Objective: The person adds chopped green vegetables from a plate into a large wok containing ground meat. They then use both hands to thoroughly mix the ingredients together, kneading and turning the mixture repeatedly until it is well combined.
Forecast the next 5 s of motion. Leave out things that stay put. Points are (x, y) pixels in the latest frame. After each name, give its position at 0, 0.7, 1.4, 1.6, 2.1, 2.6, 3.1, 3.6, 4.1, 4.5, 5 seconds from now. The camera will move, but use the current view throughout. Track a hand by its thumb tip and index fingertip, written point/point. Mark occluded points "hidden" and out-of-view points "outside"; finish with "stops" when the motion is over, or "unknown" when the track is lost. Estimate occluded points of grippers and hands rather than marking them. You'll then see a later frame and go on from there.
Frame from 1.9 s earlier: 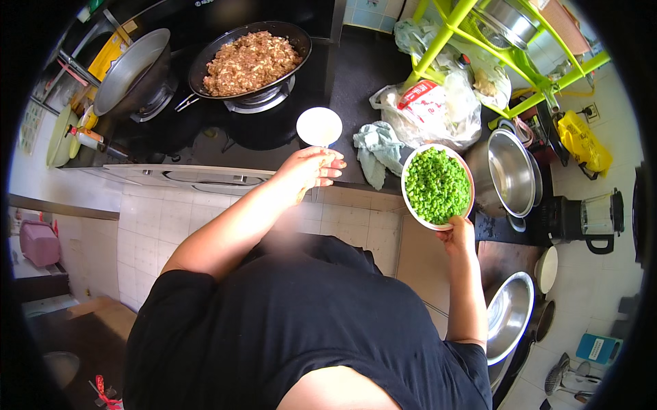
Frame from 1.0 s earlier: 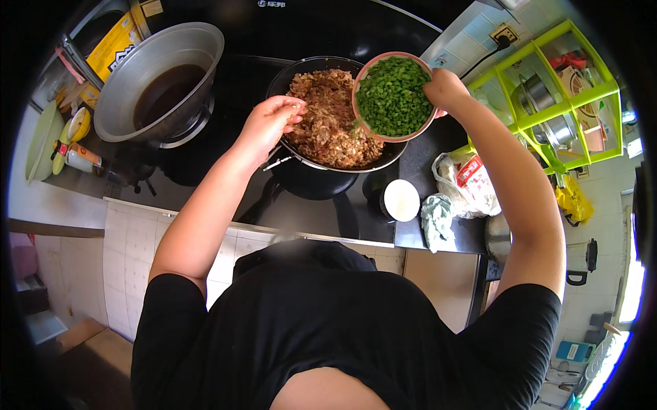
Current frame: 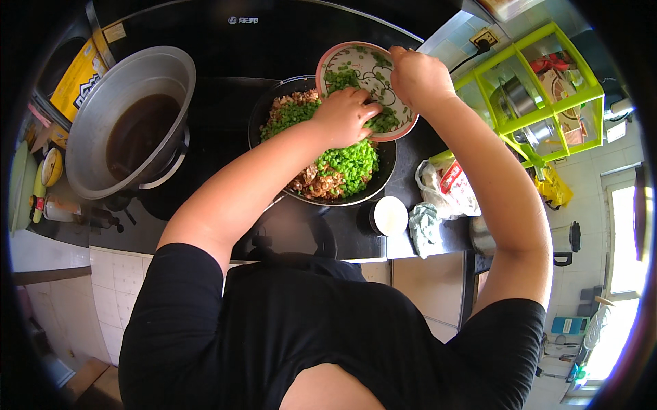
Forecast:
pink-rimmed bowl with elephant print: (366, 88) (365, 84) (387, 86) (395, 94) (361, 110) (354, 130) (354, 100) (343, 102) (343, 92) (355, 101) (364, 78)
left hand: (370, 130)/(378, 111) (354, 131)/(363, 115) (323, 129)/(332, 125) (331, 124)/(335, 114) (332, 107)/(333, 99) (324, 118)/(333, 97) (328, 95)/(321, 71) (311, 93)/(306, 74) (300, 85)/(298, 71) (342, 64)/(325, 53) (336, 90)/(336, 96)
right hand: (403, 71)/(400, 61) (403, 67)/(399, 56) (435, 82)/(434, 74) (437, 108)/(437, 103) (406, 117)/(415, 105) (361, 112)/(346, 110) (368, 61)/(360, 63) (357, 80)/(354, 74) (387, 100)/(378, 106) (389, 117)/(381, 106) (393, 103)/(397, 91)

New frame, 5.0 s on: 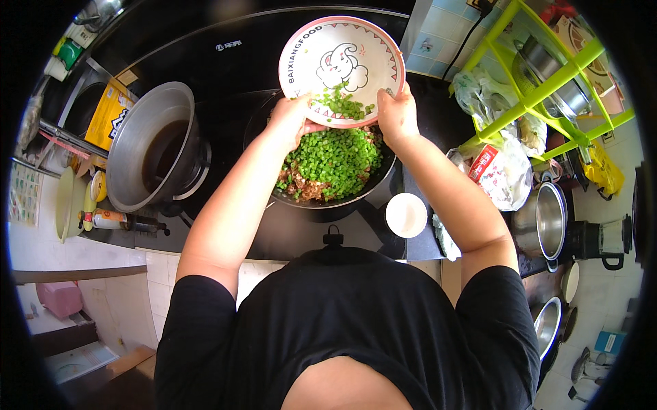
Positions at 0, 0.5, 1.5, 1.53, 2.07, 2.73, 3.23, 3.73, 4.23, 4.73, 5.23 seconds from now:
pink-rimmed bowl with elephant print: (342, 72) (349, 76) (326, 70) (325, 71) (325, 74) (327, 73) (355, 64) (345, 66) (342, 73) (342, 66) (355, 72)
left hand: (314, 91)/(321, 97) (316, 99)/(311, 74) (359, 121)/(356, 102) (359, 121)/(355, 104) (342, 121)/(340, 111) (355, 130)/(361, 105) (334, 132)/(339, 109) (364, 136)/(373, 110) (354, 135)/(349, 108) (331, 127)/(335, 106) (342, 136)/(346, 137)
right hand: (379, 91)/(383, 77) (386, 86)/(391, 70) (374, 80)/(376, 57) (373, 80)/(374, 56) (371, 79)/(374, 53) (375, 80)/(380, 61) (394, 79)/(405, 65) (383, 93)/(393, 73) (375, 101)/(394, 76) (385, 85)/(377, 75) (387, 100)/(394, 79)

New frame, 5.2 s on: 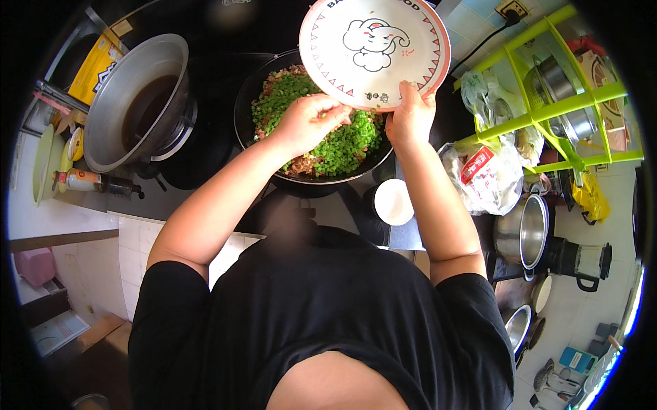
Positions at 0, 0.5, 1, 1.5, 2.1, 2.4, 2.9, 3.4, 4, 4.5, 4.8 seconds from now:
pink-rimmed bowl with elephant print: (374, 47) (410, 59) (425, 124) (420, 117) (419, 108) (448, 150) (513, 336) (494, 330) (489, 376) stops
wide steel basin: (517, 328) (517, 328) (517, 328) (517, 328) (517, 328) (517, 328) (517, 328) (517, 328) (516, 351) (495, 368) (486, 381)
left hand: (348, 110)/(352, 112) (344, 120)/(345, 116) (332, 128)/(335, 97) (315, 122)/(331, 103) (306, 115)/(326, 90) (316, 84)/(332, 58) (433, 88)/(436, 67) (500, 303)/(500, 307) (500, 297)/(498, 299) (505, 329)/(503, 332) (495, 349)/(494, 350)
right hand: (402, 83)/(412, 63) (430, 92)/(443, 81) (437, 144)/(433, 136) (426, 138)/(424, 133) (426, 130)/(421, 126) (454, 187)/(445, 180) (504, 357)/(502, 352) (498, 351)/(494, 348) (488, 370)/(480, 369) (474, 392)/(474, 388) (463, 401)/(462, 399)

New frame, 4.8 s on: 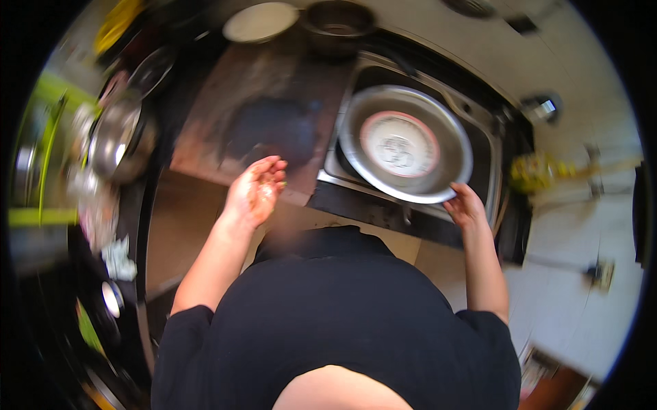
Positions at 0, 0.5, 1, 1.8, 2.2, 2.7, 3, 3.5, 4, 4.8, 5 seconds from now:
small white and blue bowl: (112, 297) (112, 297) (112, 297) (116, 294) (177, 225) (435, 127) (415, 123) hidden hidden hidden hidden
left hand: (266, 162)/(273, 159) (201, 252)/(206, 252) (161, 307)/(163, 307) (152, 345)/(152, 344) (147, 298)/(149, 298) (213, 220)/(214, 212) (208, 239)/(209, 233) (187, 283)/(190, 277) (151, 288)/(153, 283) (104, 255)/(105, 251) (101, 243)/(103, 241)
right hand: (453, 184)/(450, 183) (447, 154)/(441, 159) (195, 237)/(201, 235) (124, 284)/(127, 283) (213, 217)/(208, 209) (451, 138)/(450, 144) (404, 122)/(409, 123) (428, 116)/(428, 119) (208, 186)/(210, 182) (160, 119)/(164, 124) (172, 101)/(174, 107)

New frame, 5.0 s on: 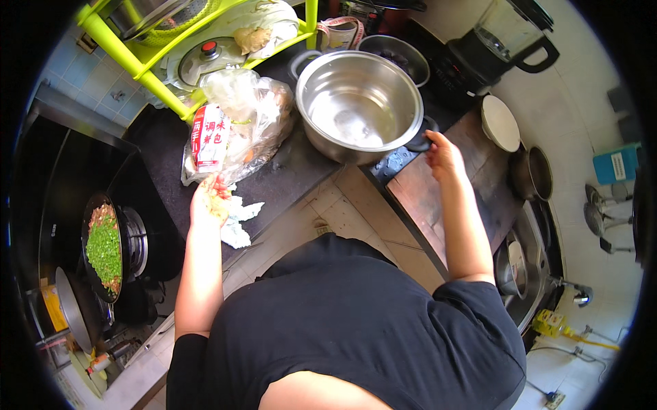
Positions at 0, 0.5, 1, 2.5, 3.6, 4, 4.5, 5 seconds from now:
chopped green vegetables: (104, 249) (104, 249) (104, 249) (104, 249) (104, 249) (121, 237) (119, 241) (162, 231)
black wok: (104, 249) (104, 249) (104, 249) (104, 249) (106, 253) (122, 234) (119, 234) (162, 226)
ground meat: (112, 284) (112, 284) (112, 284) (112, 284) (112, 284) (131, 269) (124, 277) (168, 272)
steel pot with two handles: (358, 106) (373, 118) stops
plastic bag with red label: (236, 128) (243, 124) (235, 124) (237, 104) stops
light blue cloth: (238, 218) (238, 218) (230, 219) (287, 142) stops
left hand: (210, 175)/(215, 174) (206, 154)/(207, 151) (205, 160)/(203, 153) (163, 268)/(166, 260) (93, 297)/(94, 291) (101, 274)/(107, 278) (101, 269)/(102, 276) (131, 265)/(131, 267)
right hand: (430, 131)/(427, 137) (473, 120)/(474, 118) (239, 202)/(227, 195) (239, 176)/(232, 167) (102, 203)/(104, 196) (135, 181)/(142, 174) (135, 199)/(140, 193) (206, 181)/(213, 180)

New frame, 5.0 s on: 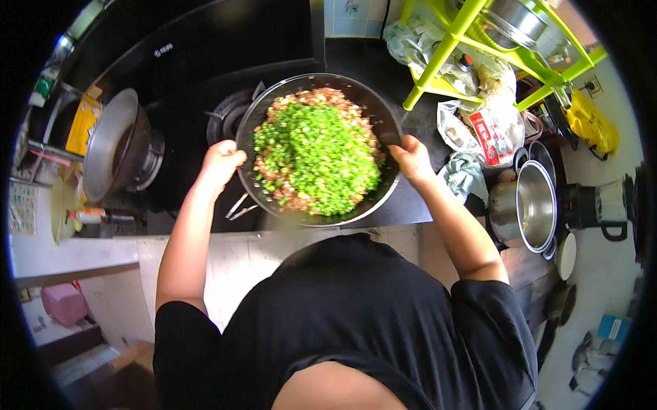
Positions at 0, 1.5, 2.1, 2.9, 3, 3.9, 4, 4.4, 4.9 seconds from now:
chopped green vegetables: (316, 154) (364, 175) stops
black wok: (319, 150) (369, 164) stops
ground meat: (287, 195) (341, 219) (356, 155) (357, 161) (356, 161) (363, 173) (365, 170) (362, 163) (368, 160)
left hand: (244, 157)/(242, 159) (364, 151)/(340, 133) (357, 151)/(356, 147) (354, 164)/(351, 147) (353, 164)/(350, 148) (358, 153)/(355, 148) (357, 154)/(354, 145) (352, 152)/(360, 157) (365, 158)/(365, 152)
right hand: (391, 149)/(398, 153) (371, 158)/(377, 145) (387, 156)/(393, 156) (387, 165)/(383, 157) (389, 164)/(387, 159) (381, 156)/(373, 151) (381, 150)/(373, 145) (394, 157)/(390, 152) (383, 163)/(370, 153)

